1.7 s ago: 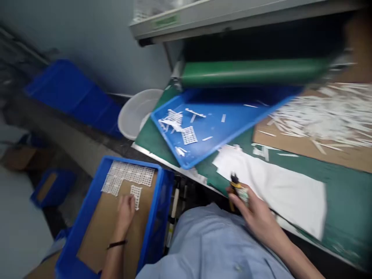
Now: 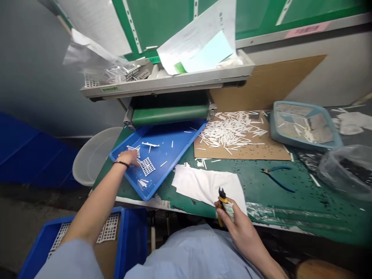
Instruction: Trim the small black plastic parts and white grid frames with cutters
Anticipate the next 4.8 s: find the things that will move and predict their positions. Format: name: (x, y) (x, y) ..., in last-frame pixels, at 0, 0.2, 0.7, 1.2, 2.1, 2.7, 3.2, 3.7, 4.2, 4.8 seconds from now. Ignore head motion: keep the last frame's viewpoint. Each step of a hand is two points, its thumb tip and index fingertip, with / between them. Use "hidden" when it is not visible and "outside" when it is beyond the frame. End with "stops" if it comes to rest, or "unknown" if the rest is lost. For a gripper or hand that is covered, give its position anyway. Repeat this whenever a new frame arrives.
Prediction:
yellow-handled cutters: (223, 203) (225, 198) (204, 191) (202, 188) (203, 187) (217, 186) (199, 186) (204, 193) (235, 201) (211, 184)
white plastic grid frame: (136, 155) (137, 154) (194, 187) (193, 184) (188, 183) (170, 199) (98, 259) (93, 258) stops
white plastic grid frame: (147, 166) (147, 166) (147, 166) (147, 166) (147, 166) (147, 166) (147, 166) (147, 166) (149, 166) (190, 184)
right hand: (220, 209)/(218, 201) (222, 202)/(219, 195) (210, 199)/(207, 196) (209, 195)/(206, 193) (205, 191)/(203, 189) (212, 191)/(214, 188) (195, 195)/(200, 191) (199, 199)/(203, 194) (229, 204)/(230, 200) (217, 192)/(213, 190)

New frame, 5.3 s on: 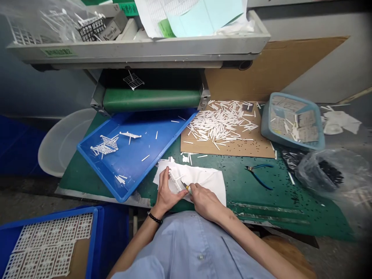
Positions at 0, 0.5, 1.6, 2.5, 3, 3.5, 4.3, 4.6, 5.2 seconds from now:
yellow-handled cutters: (188, 188) (182, 185) (183, 187) (194, 183) (196, 187) (187, 181) (192, 186) (194, 184) (198, 182)
white plastic grid frame: (176, 180) (173, 185) (174, 185) (167, 183) (142, 201) (82, 256) hidden hidden (78, 255)
white plastic grid frame: (102, 149) (102, 149) (102, 149) (102, 149) (102, 149) (102, 149) (102, 149) (102, 148) (172, 182)
left hand: (186, 190)/(169, 167) (184, 193)/(168, 170) (185, 194)/(168, 169) (164, 188)/(161, 177) (135, 206)/(138, 206) (74, 261)/(80, 262) (110, 155)/(101, 144) (107, 160)/(103, 150) (175, 189)/(170, 167)
right hand: (194, 197)/(190, 192) (190, 195)/(185, 190) (190, 194)/(184, 190) (192, 188)/(191, 183) (191, 194)/(194, 188) (182, 191)/(186, 185) (186, 195)/(190, 185) unknown

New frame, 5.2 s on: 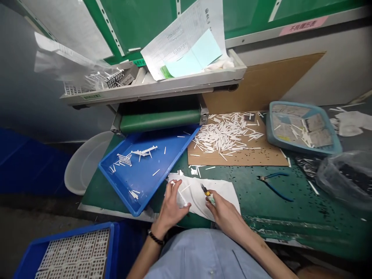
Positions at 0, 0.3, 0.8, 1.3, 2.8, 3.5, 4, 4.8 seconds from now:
yellow-handled cutters: (208, 195) (199, 199) (193, 199) (194, 199) hidden (195, 211) (234, 219) (192, 200)
white plastic grid frame: (181, 195) (188, 195) (184, 197) (184, 197) outside outside stops
white plastic grid frame: (124, 160) (124, 160) (124, 160) (124, 160) (124, 160) (124, 160) (143, 172) (182, 197)
left hand: (185, 202)/(179, 180) (195, 206)/(181, 181) (195, 206)/(178, 181) (196, 205)/(180, 181) outside (114, 177)/(107, 167) unknown
right hand: (209, 202)/(206, 196) (206, 208)/(202, 205) (202, 207)/(196, 202) (199, 205)/(195, 202) unknown

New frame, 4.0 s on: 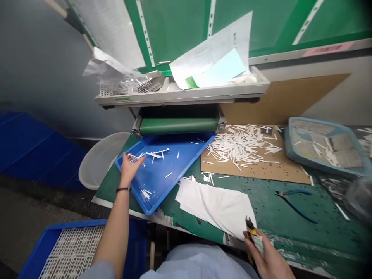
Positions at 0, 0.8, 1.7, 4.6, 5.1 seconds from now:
yellow-handled cutters: (252, 232) (206, 207) (203, 207) hidden hidden
white plastic grid frame: (156, 172) (194, 202) (194, 202) hidden hidden
white plastic grid frame: (153, 155) (153, 155) (153, 155) (151, 154) (150, 163)
right hand: (245, 239)/(246, 230) (213, 216)/(210, 212) (207, 212)/(204, 209) unknown

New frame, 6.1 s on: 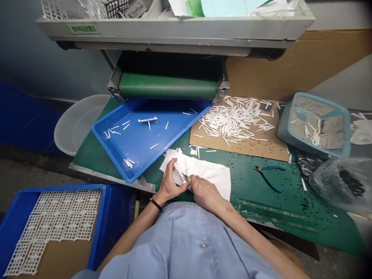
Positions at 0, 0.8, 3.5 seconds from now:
white plastic grid frame: (180, 174) (179, 171) (44, 257)
left hand: (187, 183)/(175, 160) (188, 183)/(175, 159) (51, 251)/(48, 247)

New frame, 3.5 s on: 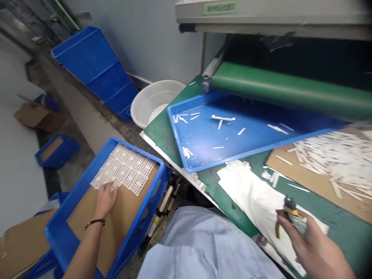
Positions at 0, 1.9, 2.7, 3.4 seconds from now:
yellow-handled cutters: hidden outside (268, 211) (260, 205)
white plastic grid frame: (223, 119) (219, 127) (249, 195) (248, 196)
left hand: (117, 187)/(115, 182) (231, 133)/(226, 115) (259, 211)/(256, 176) (260, 214)/(254, 177)

